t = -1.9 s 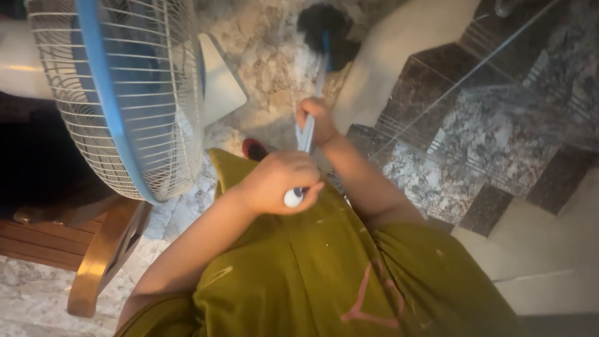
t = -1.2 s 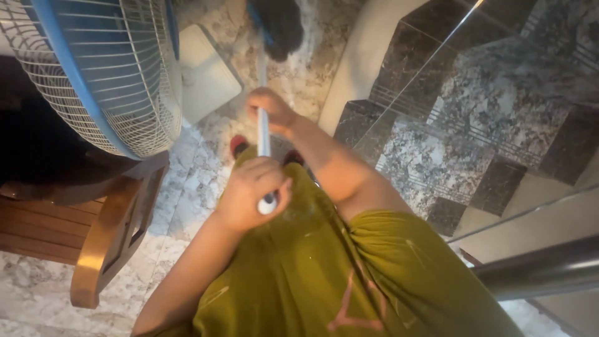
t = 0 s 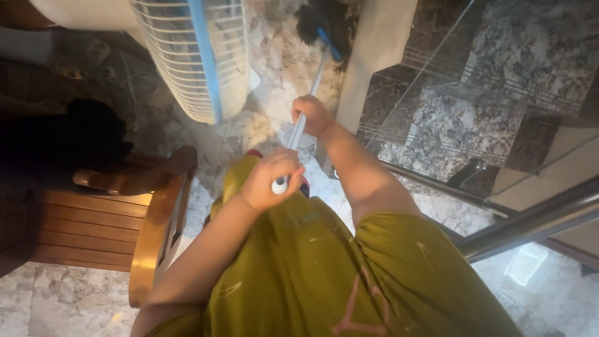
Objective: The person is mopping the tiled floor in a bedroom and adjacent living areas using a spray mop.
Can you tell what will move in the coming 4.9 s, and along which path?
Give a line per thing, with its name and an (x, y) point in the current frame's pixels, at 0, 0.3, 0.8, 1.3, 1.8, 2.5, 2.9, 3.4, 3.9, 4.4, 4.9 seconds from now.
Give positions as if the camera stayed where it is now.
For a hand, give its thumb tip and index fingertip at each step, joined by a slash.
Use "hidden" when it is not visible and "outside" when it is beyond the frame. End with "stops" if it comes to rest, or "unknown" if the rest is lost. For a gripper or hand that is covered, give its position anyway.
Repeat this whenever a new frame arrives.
string mop with white handle and blue head: (312, 95) (312, 169) (317, 192) (268, 225) outside (278, 283) (295, 313) (298, 336) (286, 310) outside outside
left hand: (303, 173)/(295, 178) (317, 234)/(305, 241) (346, 284)/(334, 294) (287, 330)/outside outside outside outside outside outside outside outside
right hand: (293, 113)/(300, 116) (286, 176)/(291, 175) (294, 196)/(303, 196) (265, 227)/(270, 227) outside (277, 256)/(282, 258) (285, 290)/(292, 289) (293, 309)/(297, 306) (284, 271)/(287, 269) outside outside

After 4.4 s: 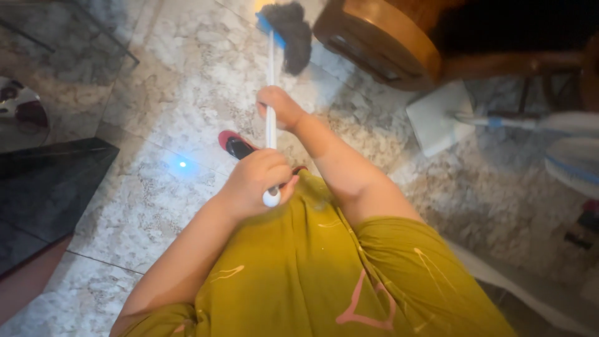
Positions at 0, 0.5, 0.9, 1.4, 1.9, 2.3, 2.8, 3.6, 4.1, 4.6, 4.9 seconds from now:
string mop with white handle and blue head: (271, 89) (209, 112) (18, 144) outside outside outside outside outside outside outside outside
left hand: (294, 181)/(281, 183) (184, 147)/(164, 153) outside outside outside outside outside outside outside outside outside
right hand: (259, 107)/(262, 106) (221, 132)/(223, 124) (83, 164)/(75, 150) outside outside outside outside (1, 46)/outside (12, 20)/outside (78, 37)/(66, 37) (49, 24)/(19, 11)

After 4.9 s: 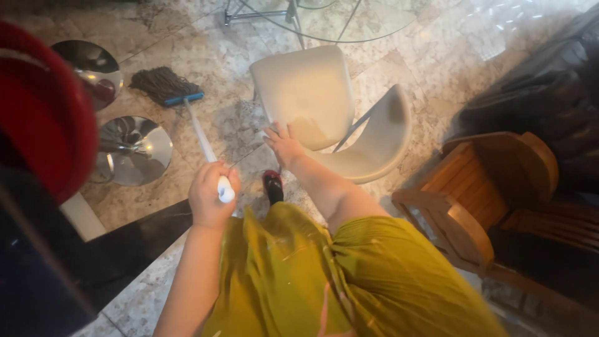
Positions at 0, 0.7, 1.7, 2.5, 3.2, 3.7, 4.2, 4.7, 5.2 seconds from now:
string mop with white handle and blue head: (202, 139) (222, 90) (154, 58) outside outside outside outside outside outside
beige chair with metal legs: (323, 110) (342, 118) (339, 90) stops
left hand: (234, 172)/(227, 174) (267, 123)/(258, 121) (221, 88)/(210, 97) outside outside outside outside outside outside
right hand: (280, 154)/(264, 139) (325, 169)/(313, 165) (187, 79)/(184, 86) (94, 19)/(106, 28) outside outside outside outside outside

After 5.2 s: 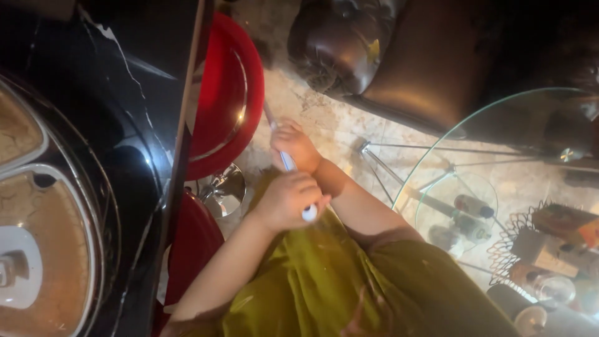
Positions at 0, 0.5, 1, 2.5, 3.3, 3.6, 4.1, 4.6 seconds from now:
string mop with white handle and blue head: (272, 124) (277, 159) (294, 262) (366, 207) (317, 224) (330, 269) (365, 283) (367, 300)
left hand: (328, 198)/(311, 201) (295, 231)/(283, 234) outside (359, 282)/(353, 283) (343, 312)/(335, 316) outside outside outside
right hand: (274, 150)/(277, 150) (266, 171)/(270, 175) (277, 244)/(290, 252) (339, 202)/(342, 209) (291, 212)/(300, 220) (303, 247)/(306, 253) (336, 258)/(339, 265) (339, 271)/(340, 280)

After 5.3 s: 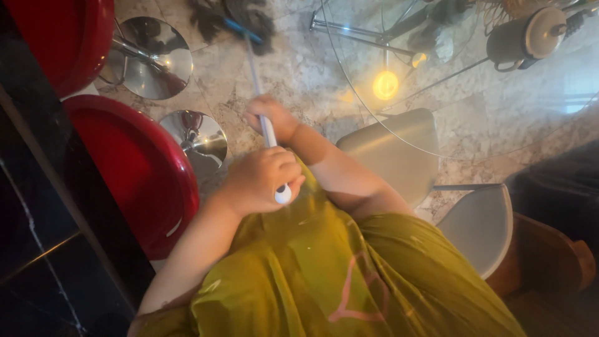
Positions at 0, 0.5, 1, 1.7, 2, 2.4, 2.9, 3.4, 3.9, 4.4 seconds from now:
string mop with white handle and blue head: (260, 98) (316, 135) (223, 160) (360, 140) (324, 170) (278, 176) (277, 244) (243, 305) (230, 278) (224, 296)
left hand: (299, 179)/(291, 177) (302, 197)/(287, 198) (307, 224)/(295, 229) (369, 218)/(362, 218) (368, 257)/(358, 259) (344, 244)/(338, 249) (330, 326)/outside outside (315, 305)/(309, 301) (315, 308)/(307, 305)
right hand: (247, 116)/(256, 120) (298, 139)/(305, 144) (229, 168)/(239, 168) (340, 145)/(345, 149) (306, 169)/(314, 173) (275, 184)/(281, 184) (277, 232)/(285, 234) (249, 276)/(258, 277) (237, 261)/(239, 258) (239, 281)/(245, 281)

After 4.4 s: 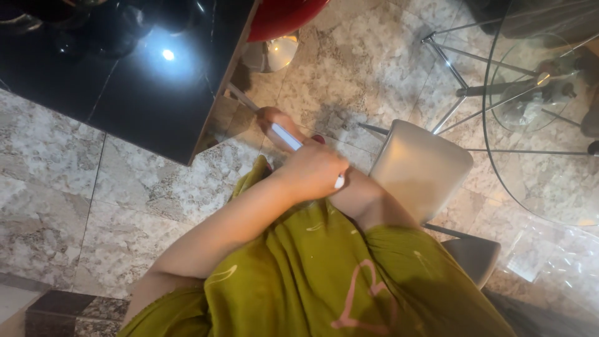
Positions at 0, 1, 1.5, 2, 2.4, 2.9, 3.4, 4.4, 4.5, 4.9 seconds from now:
string mop with white handle and blue head: (259, 112) (365, 93) (430, 99) (444, 116) (433, 118) (392, 112) (345, 128) (377, 76) stops
left hand: (346, 177)/(338, 171) (358, 167)/(350, 164) (410, 141)/(409, 132) (420, 135)/(418, 132) (402, 137)/(403, 132) (370, 154)/(372, 150) (375, 188)/(375, 179) (379, 142)/(377, 138) (381, 149)/(381, 144) (384, 156)/(385, 152)
right hand: (265, 127)/(271, 130) (339, 110)/(341, 111) (395, 107)/(398, 111) (402, 122)/(404, 123) (390, 117)/(396, 119) (345, 123)/(349, 124) (299, 140)/(309, 147) (339, 84)/(345, 92) (336, 85)/(341, 93) (340, 90)/(346, 99)

